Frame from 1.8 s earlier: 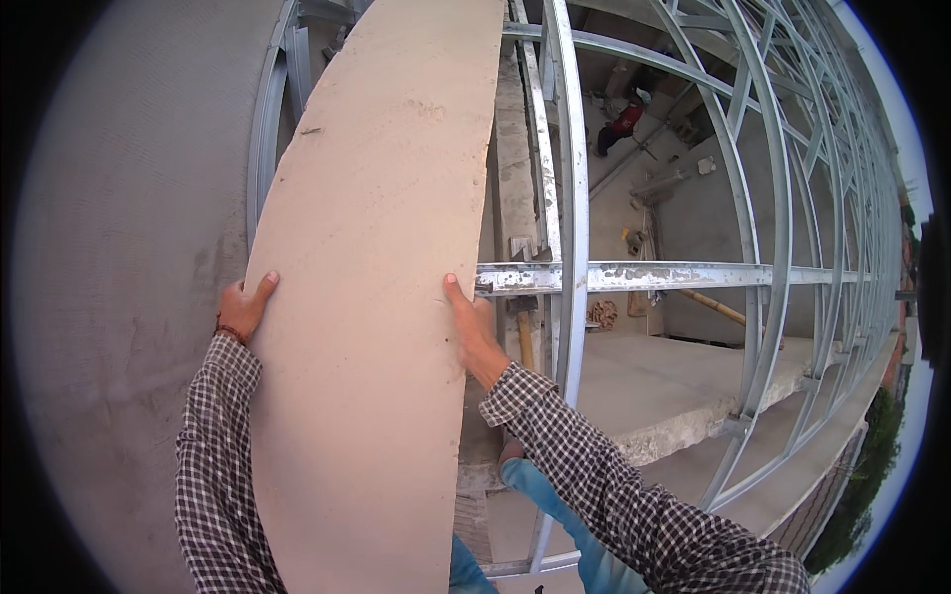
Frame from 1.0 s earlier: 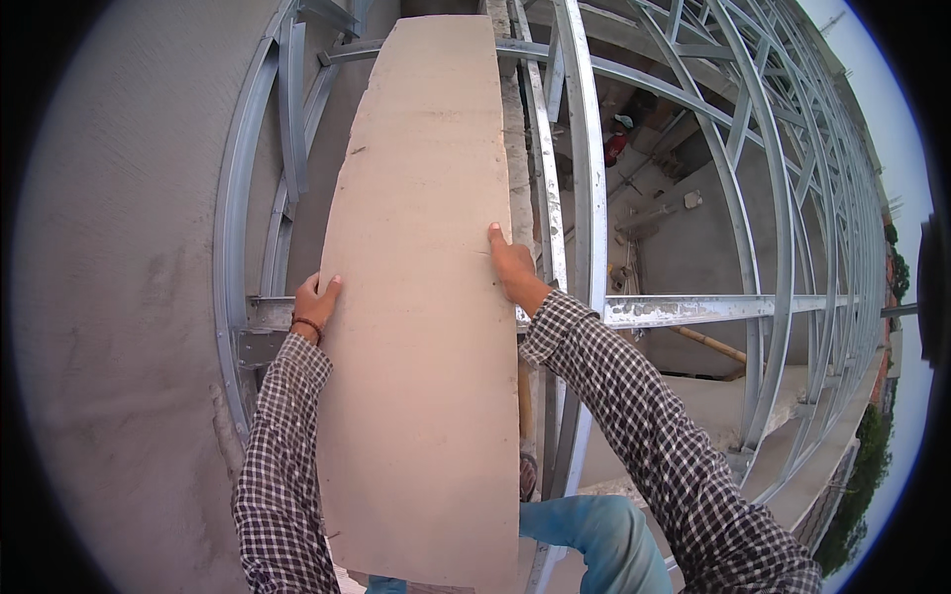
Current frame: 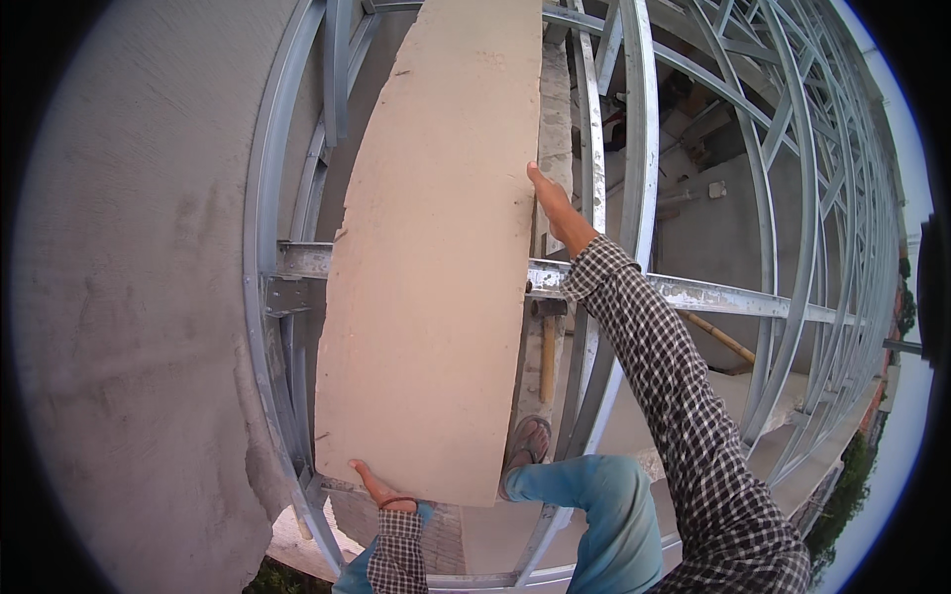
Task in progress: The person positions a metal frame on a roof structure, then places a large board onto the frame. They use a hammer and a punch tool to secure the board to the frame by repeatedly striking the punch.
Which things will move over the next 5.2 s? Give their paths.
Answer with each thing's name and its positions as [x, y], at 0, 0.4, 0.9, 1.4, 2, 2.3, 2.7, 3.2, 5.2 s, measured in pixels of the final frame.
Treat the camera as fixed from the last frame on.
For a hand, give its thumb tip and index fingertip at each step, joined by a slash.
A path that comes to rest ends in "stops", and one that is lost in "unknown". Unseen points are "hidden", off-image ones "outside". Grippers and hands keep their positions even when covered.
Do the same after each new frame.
long plywood board: [440, 223] [430, 224] [416, 182] [407, 184] [417, 194] [419, 203] [422, 205] [411, 220] [445, 204]
chisel with orange grip: hidden [503, 279] [503, 279] [503, 279] [503, 279] [503, 279] [508, 274] [505, 277] [545, 357]
left hand: [350, 463]/[370, 444] [342, 428]/[364, 414] [338, 382]/[360, 374] [311, 326]/[297, 334] [318, 320]/[309, 332] [326, 319]/[311, 331] [325, 323]/[310, 333] [319, 318]/[308, 328] [367, 360]/[360, 361]
right hand: [528, 168]/[537, 183] [469, 367]/[494, 360] [462, 328]/[494, 317] [447, 330]/[471, 324] [482, 320]/[501, 310] [505, 272]/[510, 262] [507, 269]/[520, 258] [509, 269]/[516, 260] [542, 379]/[534, 374]

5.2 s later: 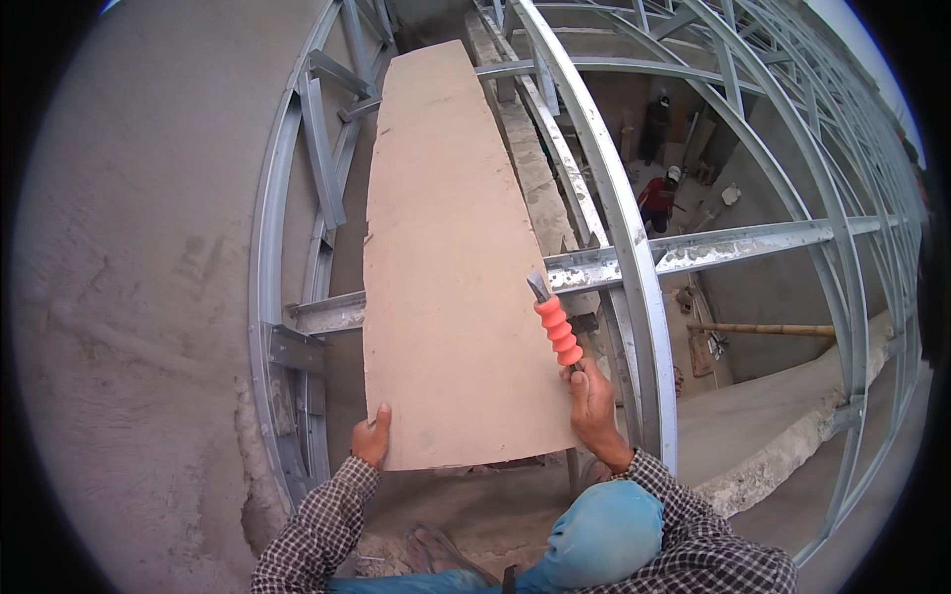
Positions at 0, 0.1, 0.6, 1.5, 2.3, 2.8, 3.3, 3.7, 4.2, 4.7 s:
long plywood board: [450, 252] [448, 250] [457, 257] [457, 257] [457, 257] [448, 262] [446, 270] [273, 365] stops
chisel with orange grip: [557, 328] [553, 318] [472, 318] [303, 380] [291, 357] [361, 411] [409, 412] [219, 416] [278, 457] [252, 456]
wooden-handled hammer: [585, 325] [585, 325] [585, 325] [584, 347] [617, 337] [695, 225] [577, 136] [281, 333] [348, 448] [402, 420]
left hand: [384, 405]/[386, 417] [385, 402]/[387, 413] [418, 350]/[390, 309] [301, 354]/[299, 357] [314, 352]/[307, 357] [384, 411]/[369, 424] [436, 416]/[417, 418] [251, 402]/[242, 417] [293, 449]/[278, 449] [263, 440]/[252, 451]
right hand: [575, 371]/[567, 374] [574, 361]/[567, 362] [518, 348]/[524, 353] [588, 389]/[604, 365] [603, 395]/[610, 389] [632, 312]/[637, 302] [452, 283]/[452, 224] [243, 397]/[253, 406] [327, 486]/[341, 487] [341, 468]/[347, 455]

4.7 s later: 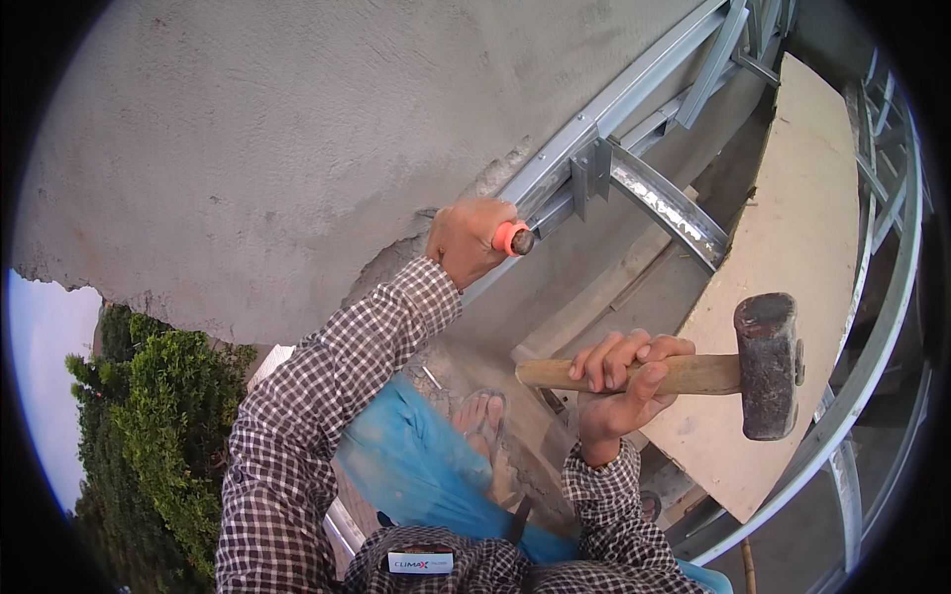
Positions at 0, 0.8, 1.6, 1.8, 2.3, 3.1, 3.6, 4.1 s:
chisel with orange grip: [510, 238] [501, 224] [476, 218] [496, 213] [492, 210] [469, 209] [480, 204] [485, 196]
wooden-handled hammer: [706, 373] [599, 326] [701, 346] [798, 429] [837, 391] [532, 292] [542, 296] [552, 288]
left hand: [529, 235]/[504, 231] [523, 220]/[500, 219] [498, 211]/[477, 212] [519, 207]/[496, 208] [515, 205]/[491, 206] [491, 195]/[473, 195] [500, 190]/[478, 194] [507, 192]/[487, 193]
right hand: [661, 368]/[649, 352] [561, 329]/[562, 339] [623, 347]/[617, 352] [842, 395]/[801, 390] [899, 409]/[852, 440] [490, 311]/[498, 329] [492, 312]/[504, 324] [540, 299]/[539, 330]

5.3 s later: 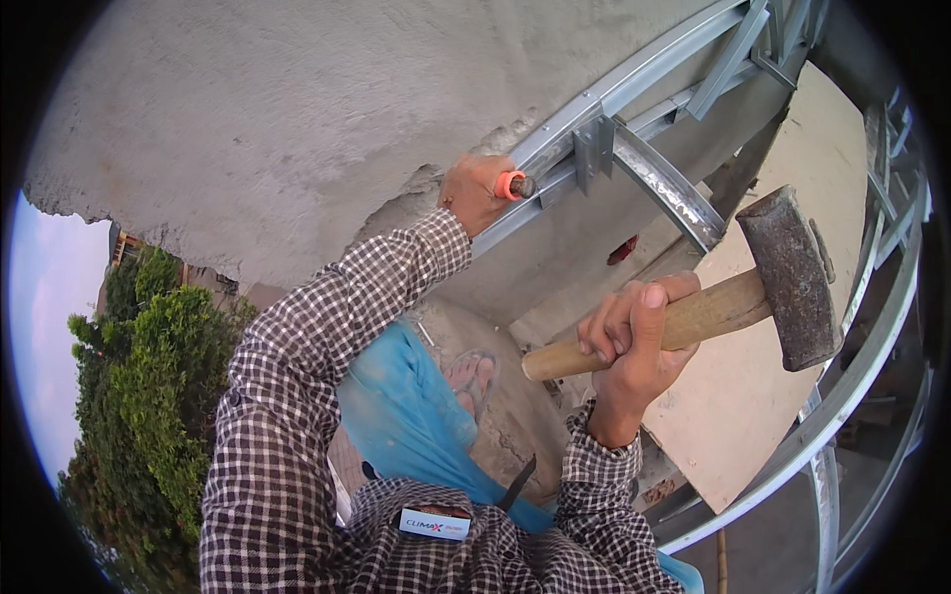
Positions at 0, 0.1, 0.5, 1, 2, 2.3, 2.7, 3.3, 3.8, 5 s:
chisel with orange grip: [510, 186] [492, 180] [494, 178] [491, 180] [497, 176] [481, 173] [491, 174] [490, 170] [491, 170] [491, 183]
wooden-handled hammer: [721, 307] [753, 344] [558, 246] [701, 333] [826, 344] [566, 252] [668, 293] [539, 241] [749, 344] [776, 367]
left hand: [529, 187]/[510, 179] [511, 180]/[493, 177] [508, 177]/[496, 171] [508, 179]/[491, 176] [513, 175]/[496, 173] [499, 176]/[484, 174] [508, 173]/[492, 172] [508, 168]/[495, 165] [509, 171]/[493, 168] [504, 187]/[495, 181]
right hand: [656, 283]/[650, 296] [707, 313]/[692, 318] [507, 262]/[521, 272] [658, 286]/[642, 295] [877, 361]/[844, 389] [529, 260]/[534, 276] [629, 250]/[610, 272] [529, 247]/[532, 266] [760, 312]/[723, 325] [874, 406]/[837, 413]

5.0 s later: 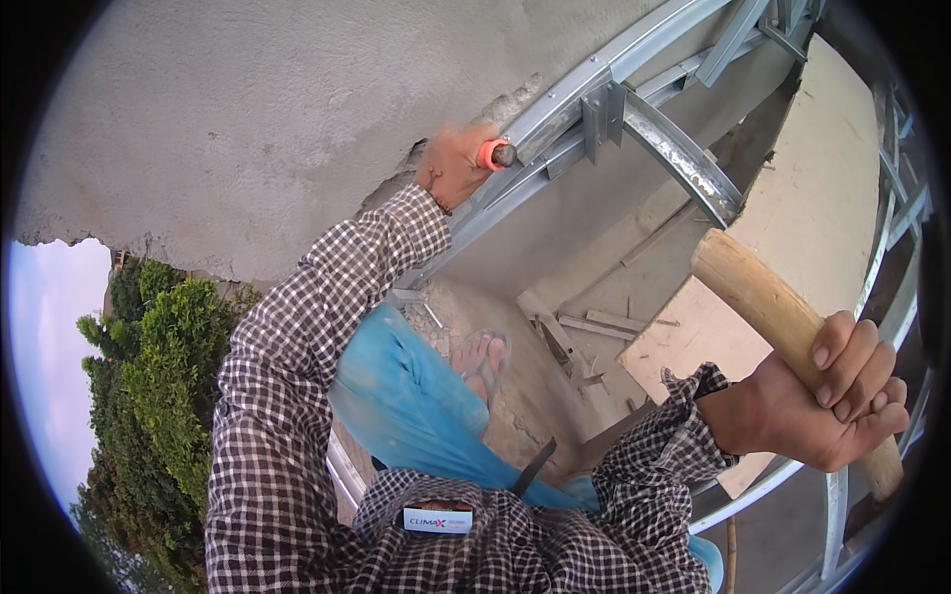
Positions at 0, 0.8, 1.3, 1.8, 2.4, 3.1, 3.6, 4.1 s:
chisel with orange grip: [493, 154] [479, 143] [483, 146] [476, 129] [498, 200] [479, 176] [491, 188] [474, 189]
wooden-handled hammer: [810, 356] [529, 213] [760, 292] [838, 292] [626, 225] [529, 241] [675, 285] [519, 266]
left hand: [508, 158]/[497, 152] [502, 140]/[489, 137] [503, 144]/[485, 144] [498, 141]/[478, 141] [497, 204]/[495, 197] [491, 170]/[481, 163] [507, 180]/[485, 180] [497, 177]/[472, 177]
right hand: [904, 405]/[870, 411] [548, 219]/[545, 238] [720, 222]/[690, 258] [815, 203]/[792, 223] [574, 221]/[574, 242] [495, 257]/[504, 280] [617, 261]/[615, 276] [481, 274]/[492, 286]

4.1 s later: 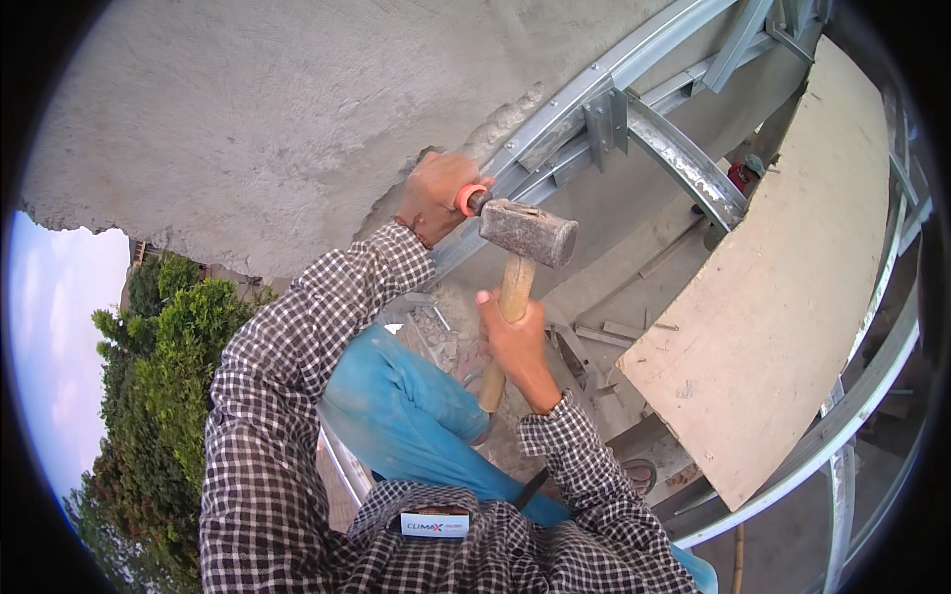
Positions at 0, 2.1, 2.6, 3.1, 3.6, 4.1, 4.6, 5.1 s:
chisel with orange grip: [471, 199] [470, 190] [469, 184] [465, 179] [454, 180] stops
wooden-handled hammer: [517, 279] [726, 330] [792, 326] [805, 310] [745, 263] [604, 233] [522, 247] [496, 260]
left hand: [495, 186]/[469, 187] [486, 174]/[464, 177] [483, 174]/[460, 177] [475, 173]/[456, 176] [462, 174]/[446, 178] stops
right hand: [477, 287]/[489, 299] [748, 329]/[738, 285] [803, 276]/[763, 299] [818, 262]/[782, 287] [700, 235]/[680, 264] [557, 247]/[564, 263] [490, 266]/[502, 276] [475, 265]/[486, 275]

